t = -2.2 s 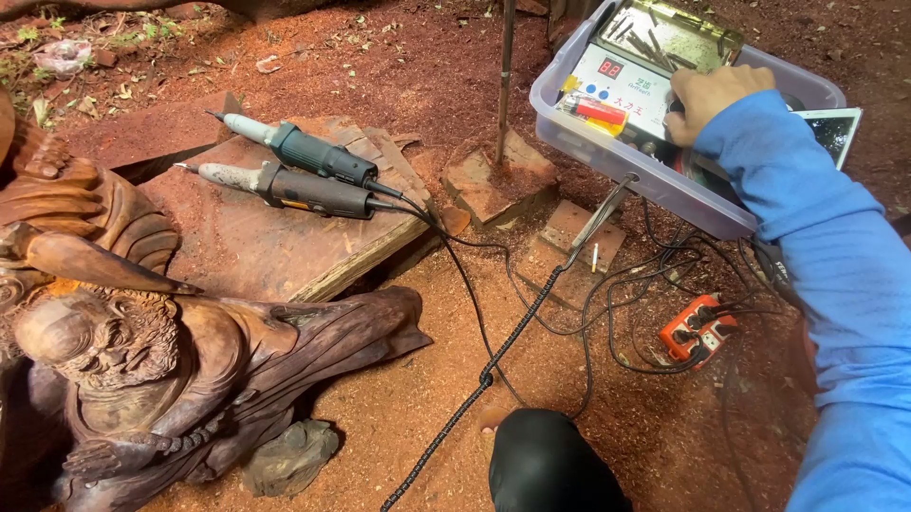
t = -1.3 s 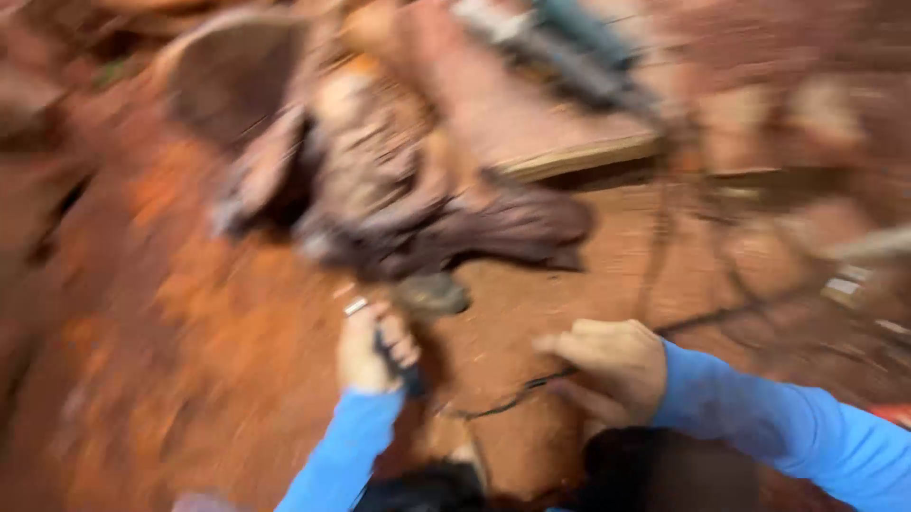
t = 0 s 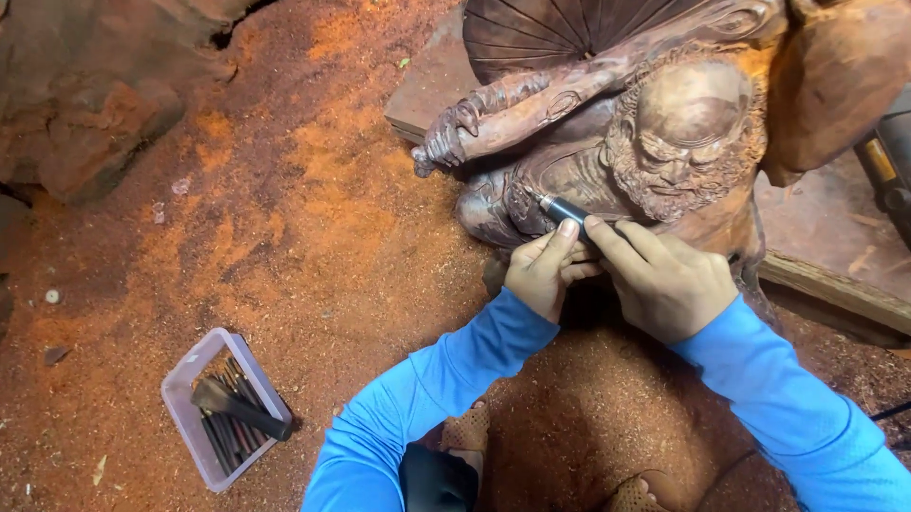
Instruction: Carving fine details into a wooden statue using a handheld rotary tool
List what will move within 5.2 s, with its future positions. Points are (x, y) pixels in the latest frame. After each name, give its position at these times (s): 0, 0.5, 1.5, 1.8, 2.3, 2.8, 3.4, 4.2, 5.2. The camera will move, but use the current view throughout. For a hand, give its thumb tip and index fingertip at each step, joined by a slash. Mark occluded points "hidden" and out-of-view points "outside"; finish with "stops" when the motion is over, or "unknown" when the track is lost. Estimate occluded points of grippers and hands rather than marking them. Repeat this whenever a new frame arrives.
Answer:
right hand: (606, 251)/(591, 219) (622, 259)/(596, 207) (622, 261)/(598, 207) (620, 263)/(598, 210) (630, 267)/(606, 214) (634, 262)/(601, 206) (632, 258)/(600, 204) (633, 259)/(603, 207) (640, 259)/(600, 207)

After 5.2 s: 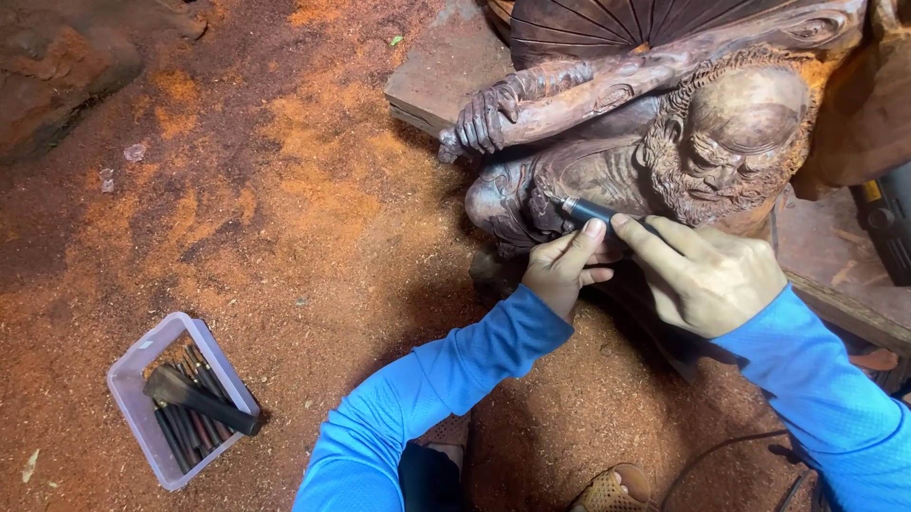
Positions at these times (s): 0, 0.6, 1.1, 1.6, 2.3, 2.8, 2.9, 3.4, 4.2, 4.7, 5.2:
black corded rotary carving tool: (622, 226) (624, 228) (623, 228) (626, 230) (625, 231) (623, 231) (623, 233) (623, 233) (654, 307) (634, 334) (646, 312)
left hand: (594, 228)/(613, 232) (596, 230)/(617, 237) (596, 230)/(617, 235) (597, 233)/(617, 241) (596, 233)/(618, 243) (595, 233)/(617, 242) (595, 232)/(618, 244) (595, 234)/(617, 246) (629, 286)/(647, 278) (619, 290)/(631, 291) (623, 271)/(636, 273)
right hand: (659, 264)/(626, 209) (661, 266)/(629, 212) (660, 266)/(628, 211) (662, 268)/(628, 215) (660, 265)/(627, 215) (661, 264)/(627, 214) (660, 266)/(626, 216) (660, 266)/(626, 214) (670, 361)/(663, 280) unknown

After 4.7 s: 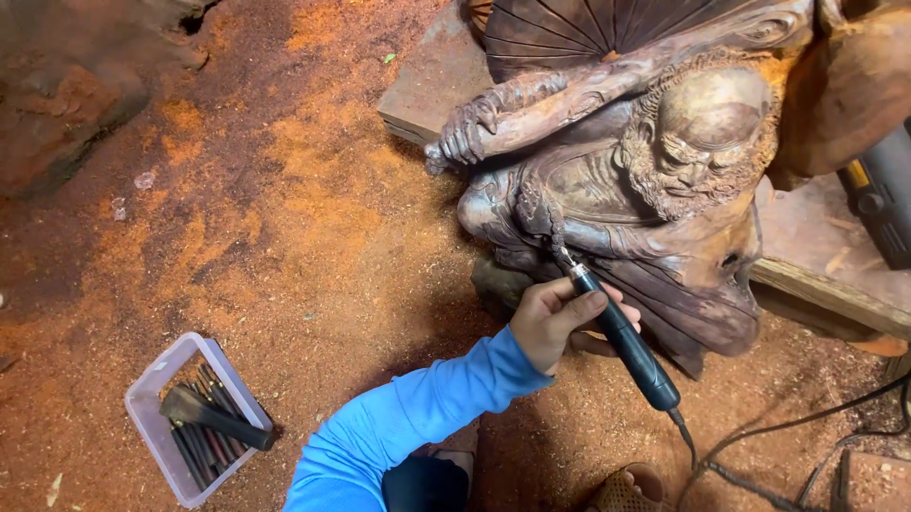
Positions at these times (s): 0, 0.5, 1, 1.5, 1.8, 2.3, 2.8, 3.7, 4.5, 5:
black corded rotary carving tool: (623, 336) (635, 314) (657, 288) (643, 250) (638, 247) (634, 243) (634, 243) (638, 249) (630, 244) (630, 244)
left hand: (606, 293)/(619, 294) (608, 275)/(623, 275) (605, 255)/(628, 255) (604, 226)/(608, 227) (595, 223)/(600, 229) (590, 219)/(597, 229) (589, 221)/(599, 225) (593, 226)/(601, 221) (584, 221)/(590, 218) (585, 223)/(591, 219)

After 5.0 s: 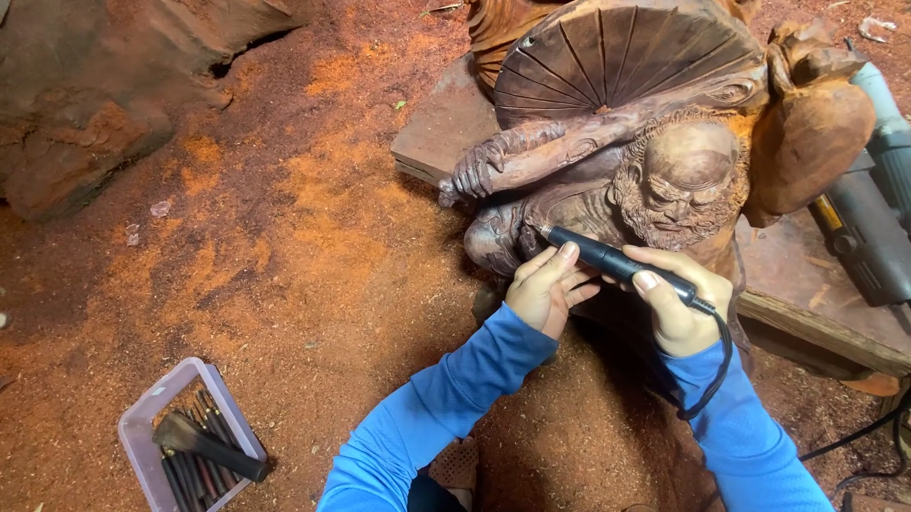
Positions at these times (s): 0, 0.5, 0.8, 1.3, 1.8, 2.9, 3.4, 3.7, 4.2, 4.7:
right hand: (630, 272)/(627, 249) (629, 272)/(626, 249) (630, 272)/(626, 249) (634, 271)/(630, 249) (633, 270)/(630, 248) (636, 271)/(630, 250) (633, 278)/(633, 251) (618, 292)/(623, 262) (615, 288)/(616, 261) (644, 284)/(638, 259)

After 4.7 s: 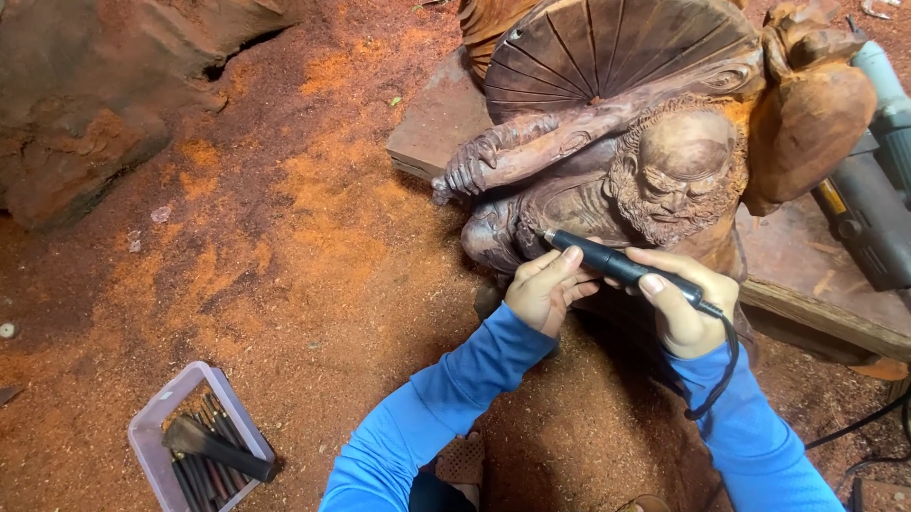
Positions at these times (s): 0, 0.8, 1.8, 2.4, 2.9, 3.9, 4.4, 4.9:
left hand: (579, 248)/(588, 246) (576, 260)/(592, 261) (570, 256)/(587, 255) (571, 257)/(589, 259) (568, 254)/(586, 258) (573, 248)/(581, 247) (571, 248)/(580, 248) (571, 277)/(586, 276)
right hand: (640, 276)/(633, 251) (664, 277)/(642, 251) (656, 278)/(635, 251) (655, 275)/(636, 252) (655, 277)/(636, 249) (632, 275)/(624, 243) (633, 274)/(623, 243) (655, 298)/(639, 268)

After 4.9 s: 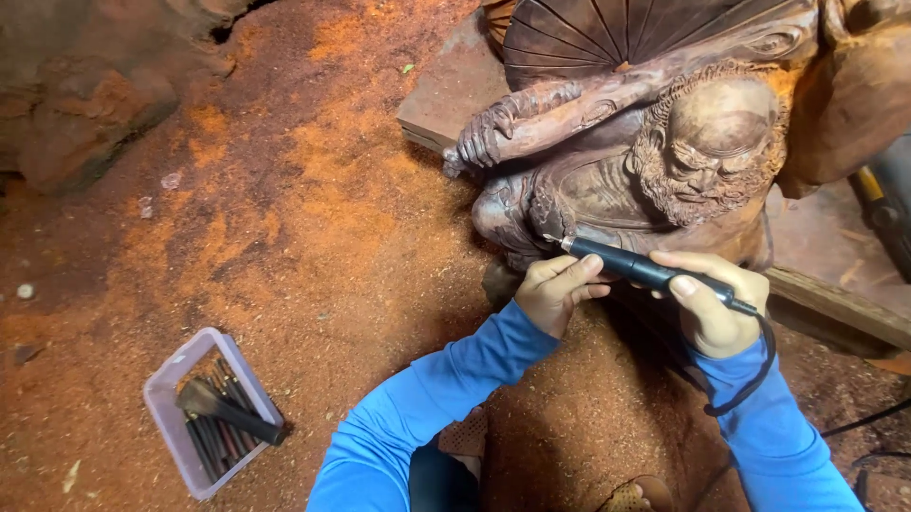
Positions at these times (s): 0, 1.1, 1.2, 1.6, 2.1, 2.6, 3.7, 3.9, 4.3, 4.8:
black corded rotary carving tool: (641, 269) (640, 262) (640, 261) (644, 260) (646, 259) (636, 270) (564, 279) (562, 275) (565, 276) (571, 283)
left hand: (590, 263)/(605, 263) (585, 249)/(602, 248) (585, 249)/(602, 247) (587, 249)/(605, 252) (596, 251)/(612, 251) (595, 257)/(616, 246) (566, 267)/(560, 249) (564, 265)/(559, 246) (568, 264)/(563, 244) (578, 279)/(570, 256)
right hand: (678, 287)/(662, 256) (670, 280)/(659, 250) (670, 280)/(659, 250) (673, 281)/(662, 250) (684, 276)/(665, 247) (662, 306)/(656, 266) (559, 305)/(579, 265) (559, 302)/(577, 263) (561, 303)/(579, 262) (565, 304)/(573, 275)

